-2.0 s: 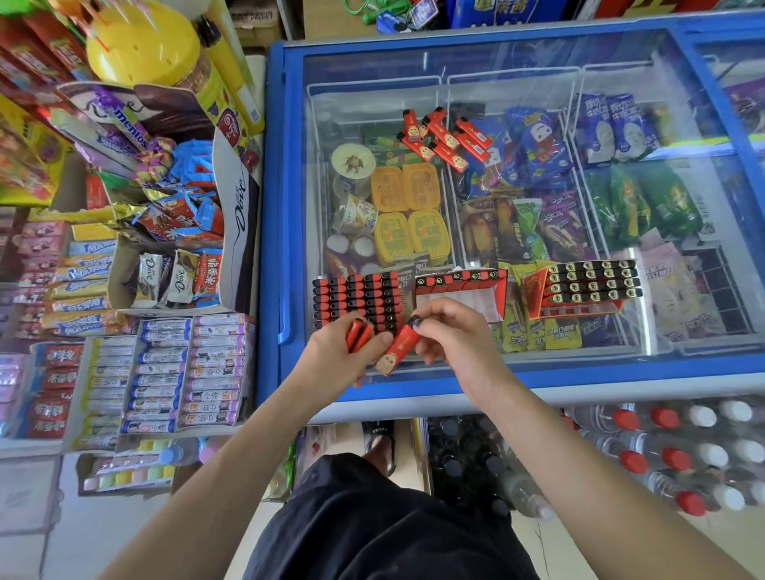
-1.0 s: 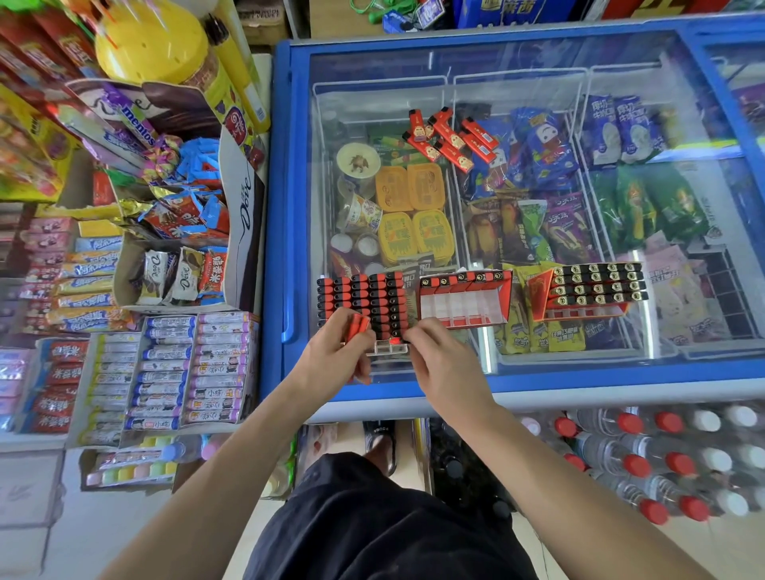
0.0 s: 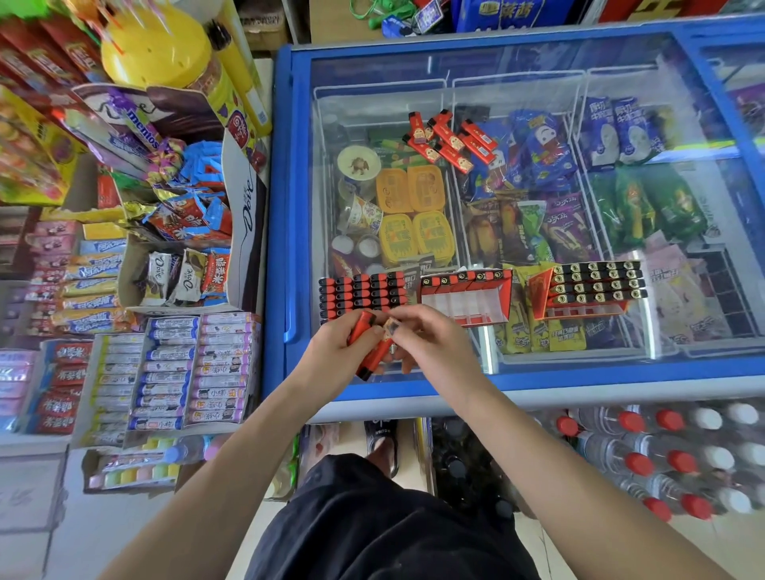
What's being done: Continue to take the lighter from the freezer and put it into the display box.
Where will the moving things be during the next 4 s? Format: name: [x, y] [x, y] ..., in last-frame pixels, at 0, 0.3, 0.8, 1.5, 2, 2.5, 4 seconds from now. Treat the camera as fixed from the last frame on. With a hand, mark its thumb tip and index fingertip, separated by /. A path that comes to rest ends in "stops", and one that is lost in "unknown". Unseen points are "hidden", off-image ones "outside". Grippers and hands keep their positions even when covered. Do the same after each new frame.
red lighter: [377, 354] [399, 335] [392, 355] [383, 338] [377, 341] hidden hidden
red lighter: [360, 326] [359, 329] [352, 324] [337, 333] [352, 347] [364, 347] [379, 342]
left hand: [377, 327]/[389, 323] [378, 332]/[385, 331] [384, 331]/[376, 330] [332, 315]/[355, 330] [349, 346]/[350, 335] [355, 350]/[357, 345] [364, 337]/[360, 341]
right hand: [394, 329]/[385, 316] [413, 328]/[412, 321] [393, 358]/[377, 315] [400, 351]/[387, 339] [404, 348]/[391, 343] [404, 351]/[392, 348] [411, 356]/[395, 334]

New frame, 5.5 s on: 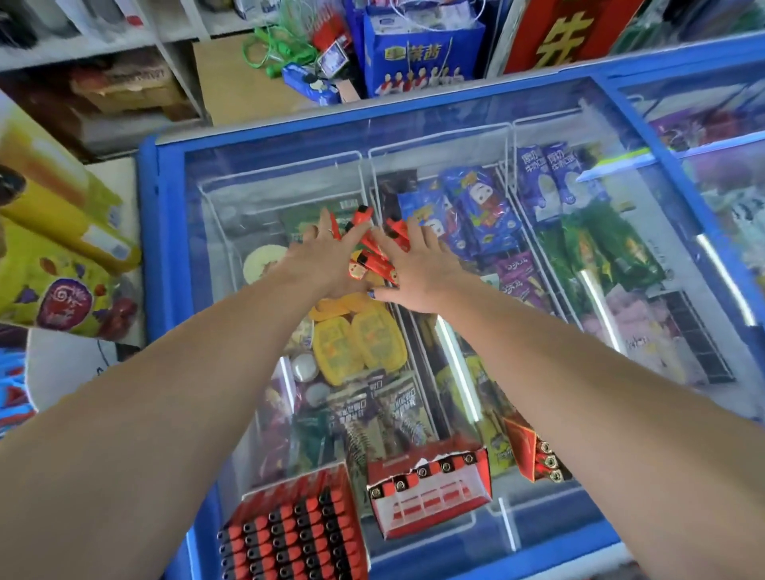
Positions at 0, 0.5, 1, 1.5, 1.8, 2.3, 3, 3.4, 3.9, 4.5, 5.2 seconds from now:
bunch of red lighters: [373, 249] [367, 250] [378, 264] [416, 305] [359, 361] [319, 554] outside outside [202, 462] [188, 469] outside
red lighter: hidden hidden hidden [427, 254] [398, 283] [354, 440] [286, 504] [286, 504] [269, 330] [284, 314] outside
red lighter: hidden hidden hidden [442, 355] [413, 409] outside outside outside [375, 392] [352, 359] outside
left hand: [370, 288]/[367, 215] [364, 278]/[352, 230] [371, 279]/[349, 248] [343, 303]/[348, 284] [352, 361]/[348, 326] [328, 497]/[351, 495] [298, 555]/[301, 529] [229, 509]/[246, 526] [243, 425]/[235, 418] [242, 439]/[208, 442] outside
right hand: [371, 292]/[376, 223] [396, 276]/[396, 246] [425, 298]/[411, 275] [421, 283]/[412, 295] [383, 327]/[371, 345] [342, 494]/[323, 498] outside/[281, 516] [328, 517]/[323, 511] [299, 355]/[292, 301] [311, 319]/[306, 311] outside/[361, 570]

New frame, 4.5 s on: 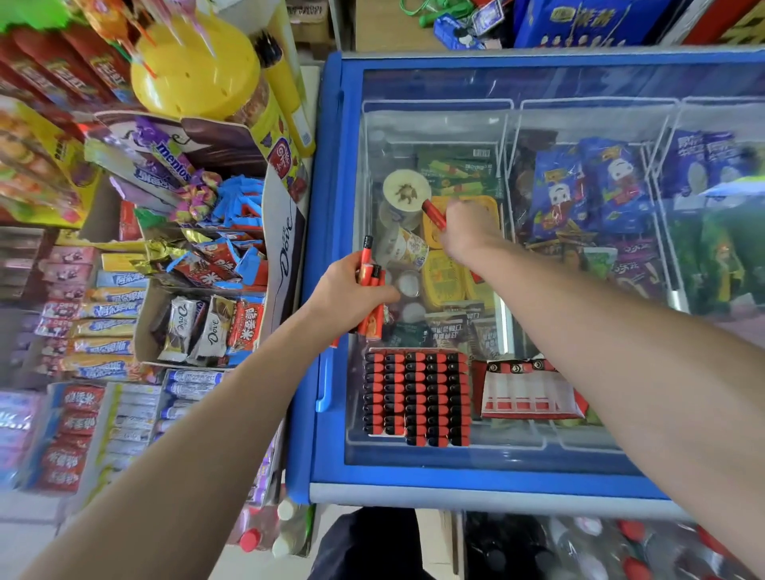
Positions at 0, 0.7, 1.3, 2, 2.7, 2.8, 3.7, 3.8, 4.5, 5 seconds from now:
bunch of red lighters: [369, 293] [384, 409] [358, 403] [353, 405] [367, 469] [377, 470] [353, 451] [346, 447] [327, 440] [327, 442]
red lighter: [435, 216] [495, 452] [412, 489] [387, 453] hidden hidden hidden hidden hidden hidden
red lighter: [476, 275] [547, 519] hidden hidden [430, 464] [432, 466] [394, 444] [392, 442] [370, 447] [370, 439]
left hand: [398, 294]/[377, 285] [409, 429]/[398, 406] [386, 423]/[369, 403] [385, 423]/[368, 402] [406, 474]/[390, 448] [423, 484]/[401, 455] [400, 468]/[380, 440] [391, 462]/[363, 440] [362, 432]/[334, 429] [362, 426]/[334, 432]
right hand: [450, 231]/[448, 222] [500, 412]/[501, 395] [417, 474]/[409, 463] [415, 439]/[404, 449] [454, 378]/[446, 387] [453, 369]/[447, 382] [401, 422]/[388, 401] [403, 423]/[394, 397] [394, 448]/[387, 453] [398, 442]/[389, 452]

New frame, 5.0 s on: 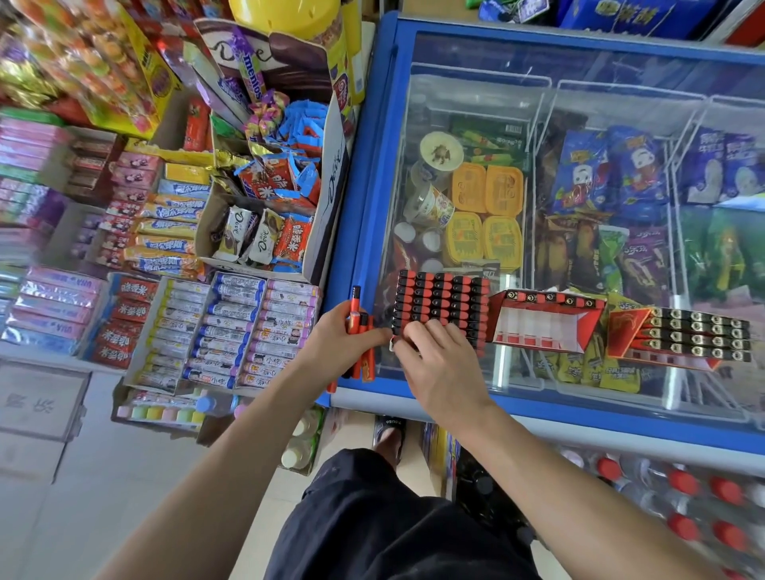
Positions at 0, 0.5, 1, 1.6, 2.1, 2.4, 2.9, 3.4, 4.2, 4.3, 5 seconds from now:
bunch of red lighters: [359, 337] [373, 315] [389, 320] [386, 319] [371, 318] [372, 315] [371, 314] [388, 309] [383, 310] [384, 315] [384, 321]
red lighter: [368, 359] [399, 330] [408, 352] [434, 355] [417, 361] [400, 349] [400, 346] hidden hidden hidden hidden
red lighter: hidden hidden hidden hidden hidden hidden hidden [394, 347] [449, 372] [444, 361] [419, 348]
left hand: [390, 328]/[365, 330] [411, 295]/[407, 300] [428, 309]/[425, 309] [419, 314]/[408, 318] [393, 337]/[381, 332] [395, 335]/[378, 329] [396, 330]/[381, 328] [426, 304]/[418, 321] [411, 319]/[385, 331] [411, 328]/[391, 333] [410, 338]/[391, 335]
right hand: [420, 346]/[411, 351] [429, 316]/[424, 309] [419, 340]/[419, 301] [438, 347]/[431, 321] [424, 369]/[419, 356] [414, 366]/[411, 359] [411, 362]/[407, 354] [428, 325]/[421, 304] [459, 364]/[463, 352] [455, 369]/[454, 361] [431, 369]/[424, 365]

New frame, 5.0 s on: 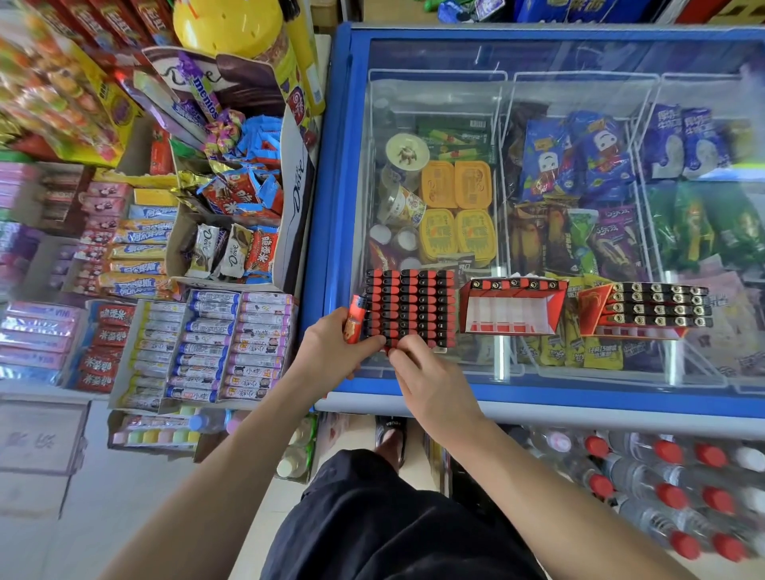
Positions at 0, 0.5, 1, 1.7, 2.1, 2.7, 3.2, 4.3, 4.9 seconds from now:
bunch of red lighters: [355, 322] [355, 320] [373, 322] [380, 327] [374, 330] [374, 329] [380, 333] [395, 334] hidden
red lighter: hidden hidden [384, 304] [429, 328] [423, 352] [408, 351] hidden hidden hidden
red lighter: hidden hidden hidden hidden hidden hidden [398, 351] [458, 355] [428, 352]
left hand: [382, 335]/[363, 334] [381, 330]/[362, 336] [396, 315]/[385, 338] [406, 327]/[397, 330] [381, 344]/[377, 333] [383, 342]/[376, 332] [404, 299]/[394, 313] [406, 337]/[394, 329] [403, 342]/[391, 330]
right hand: [406, 364]/[398, 360] [406, 355]/[399, 360] [420, 322]/[410, 299] [455, 320]/[450, 311] [437, 354]/[430, 338] [431, 373]/[416, 362] [422, 344]/[418, 337] [468, 347]/[469, 338] [438, 362]/[431, 352]

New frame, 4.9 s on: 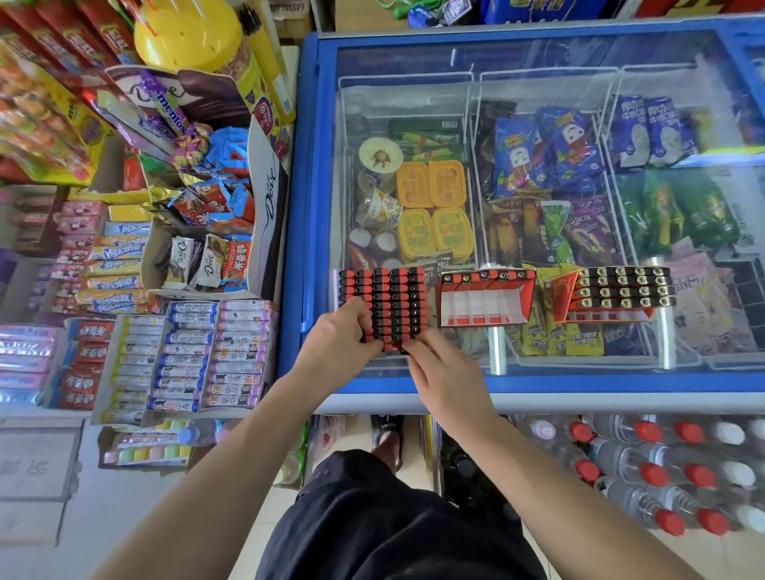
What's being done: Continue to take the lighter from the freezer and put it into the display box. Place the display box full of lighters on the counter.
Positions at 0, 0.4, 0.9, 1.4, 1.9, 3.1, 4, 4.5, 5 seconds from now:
red lighter: [363, 336] [353, 366] [403, 324] [455, 339] [431, 354] [416, 348] hidden hidden hidden
nearly empty red lighter display box: [485, 297] [485, 297] [485, 297] [485, 297] [485, 297] [485, 297] [492, 298] [502, 304] [495, 304]
left hand: [378, 339]/[365, 329] [385, 312]/[377, 313] [418, 282]/[415, 291] [394, 331]/[384, 282] [398, 358]/[381, 281] [410, 353]/[381, 283] [468, 284]/[491, 250] [481, 275]/[506, 262] [463, 282]/[481, 260]
right hand: [415, 357]/[407, 348] [413, 356]/[407, 344] [396, 342]/[407, 310] [452, 351]/[462, 310] [437, 361]/[432, 352] [422, 351]/[426, 348] [608, 320]/[650, 256] [638, 335]/[636, 265] [618, 351]/[650, 295]

